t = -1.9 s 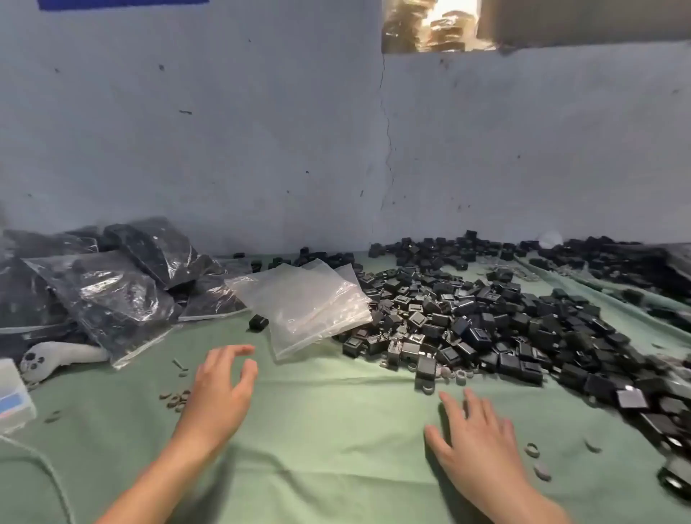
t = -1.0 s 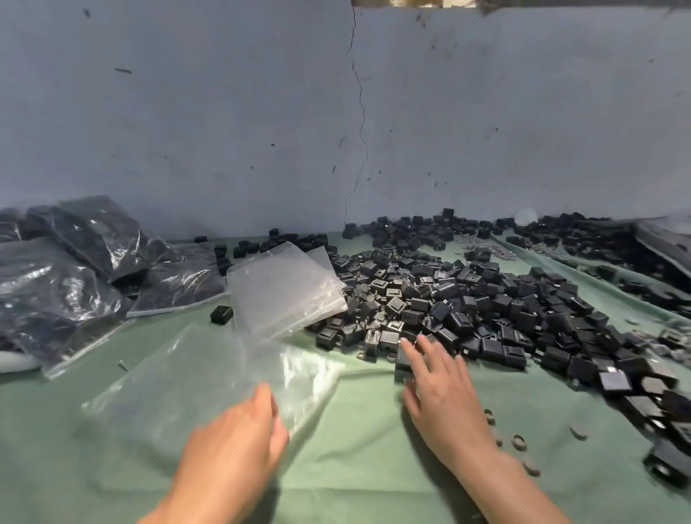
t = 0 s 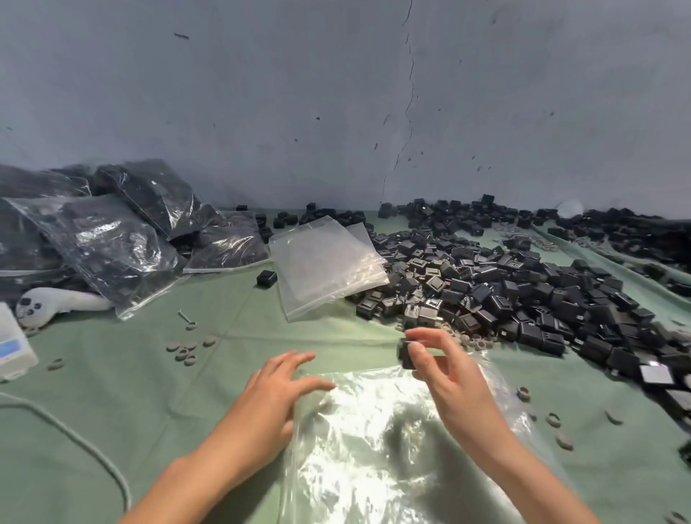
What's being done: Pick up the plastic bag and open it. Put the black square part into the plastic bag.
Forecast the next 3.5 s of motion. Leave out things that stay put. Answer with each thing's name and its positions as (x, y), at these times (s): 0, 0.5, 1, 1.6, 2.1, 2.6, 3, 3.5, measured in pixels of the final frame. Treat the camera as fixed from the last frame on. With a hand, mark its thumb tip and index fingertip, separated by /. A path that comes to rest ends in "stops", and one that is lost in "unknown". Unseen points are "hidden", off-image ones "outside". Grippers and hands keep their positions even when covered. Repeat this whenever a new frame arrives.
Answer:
clear zip plastic bag: (416, 454) (426, 461) (426, 461) (422, 455) (427, 466) (418, 471) (414, 464) (406, 465)
black square part: (409, 353) (328, 381) (268, 405) (297, 422) hidden hidden hidden (333, 435)
left hand: (291, 398)/(337, 379) (337, 393)/(334, 364) (286, 396)/(282, 382) (314, 425)/(312, 405) (314, 450)/(319, 429) (339, 440)/(332, 427) (347, 521)/(331, 382) (322, 469)/(329, 432)
right hand: (413, 350)/(402, 339) (334, 396)/(337, 352) (306, 444)/(289, 439) (322, 415)/(322, 416) (311, 420)/(315, 414) (341, 408)/(331, 363) (352, 412)/(340, 369) (360, 403)/(345, 363)

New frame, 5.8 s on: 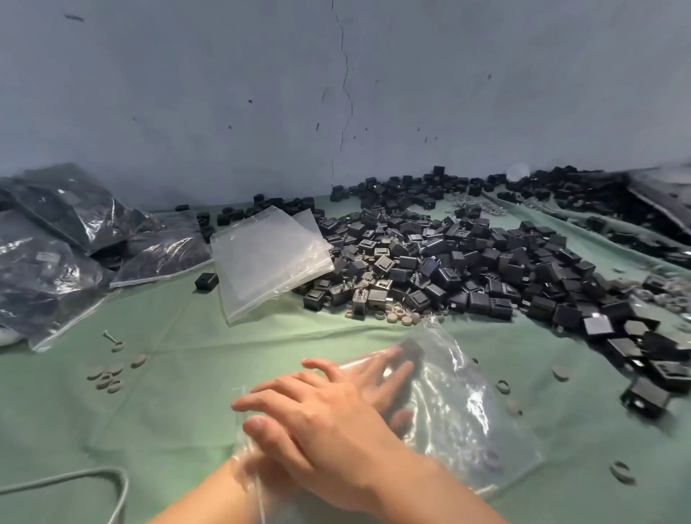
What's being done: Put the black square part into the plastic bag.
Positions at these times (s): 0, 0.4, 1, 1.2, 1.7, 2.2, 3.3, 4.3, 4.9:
clear zip plastic bag: (389, 432) (348, 437) (295, 443) (291, 447) (304, 443) (320, 429) (322, 420) (321, 413) (324, 439)
black square part: hidden hidden (346, 383) (361, 361) (369, 354) (397, 348) (382, 338) stops
right hand: (245, 417)/(232, 401) (382, 309)/(362, 287) (382, 347)/(375, 323) (368, 351)/(370, 325) (382, 361)/(380, 366) (408, 365)/(398, 362) (424, 338)/(416, 356) (418, 335)/(408, 356) (286, 387)/(251, 360)

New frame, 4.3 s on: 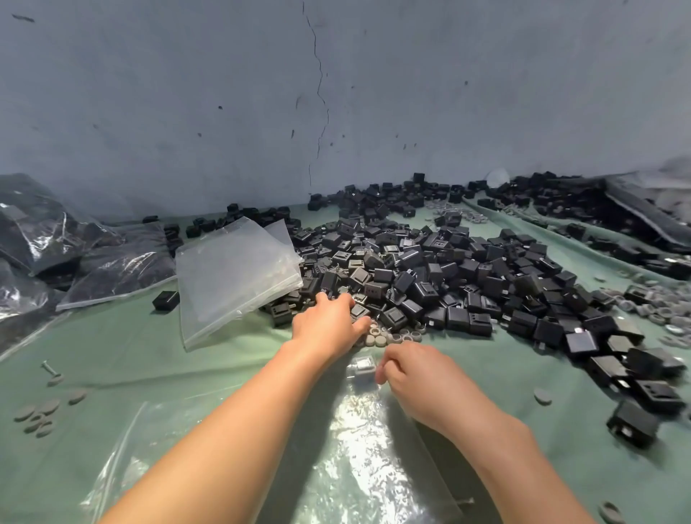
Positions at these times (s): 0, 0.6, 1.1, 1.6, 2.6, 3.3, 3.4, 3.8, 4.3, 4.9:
clear zip plastic bag: (281, 454) (273, 496) outside (261, 493) (264, 489) (267, 478) (266, 479) (261, 477) (261, 477) (255, 477)
black square part: hidden (41, 424) (126, 462) (250, 517) (351, 392) (347, 377) (344, 377) stops
black square part: hidden (60, 410) hidden hidden hidden hidden hidden (323, 408) (328, 416) (319, 429)
left hand: (367, 315)/(347, 300) (89, 403)/(88, 399) unknown
right hand: (390, 359)/(378, 383) (230, 433)/(191, 401) outside/(54, 491) (343, 369)/(321, 339) (381, 399)/(378, 405) (378, 402)/(364, 391) (378, 402)/(364, 389) (374, 404)/(357, 386) stops

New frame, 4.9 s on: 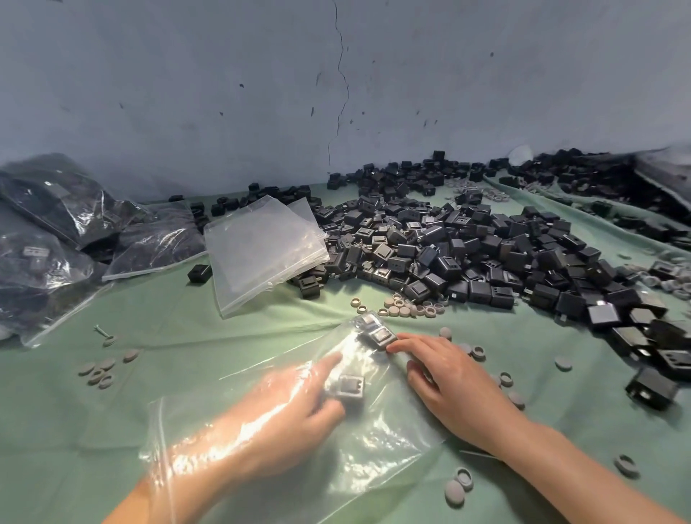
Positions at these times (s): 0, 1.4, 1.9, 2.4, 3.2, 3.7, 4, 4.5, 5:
black square part: (350, 387) (393, 350) stops
black square part: hidden hidden (345, 387) (339, 388) (397, 385) (413, 381) (427, 386) (428, 376) (416, 360)
left hand: (338, 388)/(351, 343) (347, 380)/(361, 340) (353, 395)/(370, 375) (359, 395)/(354, 379) (394, 409)/(422, 392) (407, 411)/(420, 403) (411, 419)/(429, 394) (421, 415)/(428, 394) (397, 401)/(404, 349)
right hand: (405, 365)/(385, 346) (417, 362)/(412, 373) (419, 361)/(402, 363) (425, 360)/(401, 362) (432, 361)/(399, 359) (431, 362)/(426, 365) (436, 364)/(430, 366) (442, 360)/(437, 367) (445, 363)/(440, 391)

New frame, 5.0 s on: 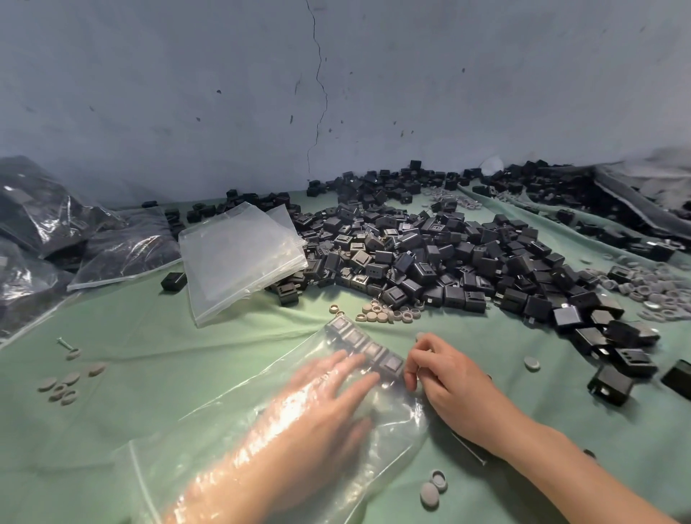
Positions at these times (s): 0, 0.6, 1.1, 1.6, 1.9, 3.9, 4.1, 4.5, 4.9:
clear zip plastic bag: (279, 434) (279, 438) (279, 440) (278, 439) (278, 442) hidden (246, 418) (246, 418) (325, 385)
black square part: (392, 364) (429, 363) stops
black square part: hidden (342, 414) (342, 404) (363, 408) (397, 410) hidden hidden (448, 384) (448, 384)
left hand: (372, 405)/(380, 353) (351, 428)/(364, 395) (348, 415)/(362, 401) (354, 424)/(364, 391) (422, 429)/(409, 407) unknown
right hand: (420, 366)/(415, 394) (420, 366)/(409, 395) (422, 367)/(410, 395) (423, 367)/(409, 395) (427, 367)/(411, 393) (285, 331)/(271, 306) (271, 329)/(264, 304) (298, 335)/(306, 308) (326, 345)/(322, 325)

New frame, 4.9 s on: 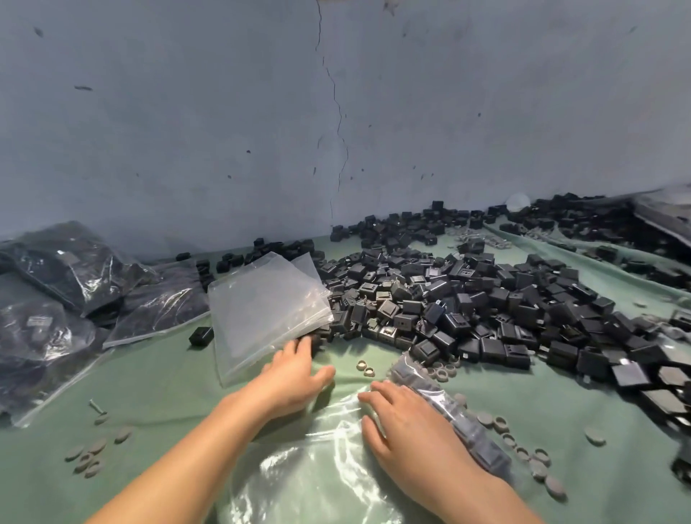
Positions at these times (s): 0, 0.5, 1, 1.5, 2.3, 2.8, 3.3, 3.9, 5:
clear zip plastic bag: (356, 459) (379, 439) (378, 464) (378, 464) (378, 464) (378, 464) (381, 483) (382, 490) (372, 486)
black square part: hidden (322, 316) (325, 322) (327, 323) (283, 424) (175, 515) outside (289, 509) (330, 450)
handful of black square parts: hidden hidden (328, 333) (332, 338) (310, 449) (402, 476) (389, 470) (388, 447) (422, 423)
left hand: (332, 363)/(308, 331) (340, 337)/(320, 300) (348, 340)/(331, 313) (346, 339)/(325, 313) (346, 448)/(305, 388) (208, 493)/(200, 466) outside/(296, 474) (281, 511)/(290, 502) (338, 473)/(345, 450)
right hand: (356, 411)/(351, 386) (360, 392)/(357, 388) (362, 375)/(345, 373) (385, 357)/(371, 357) (326, 398)/(283, 410) (442, 409)/(394, 408) (392, 411)/(369, 418) (387, 398)/(371, 403) (417, 390)/(392, 380)

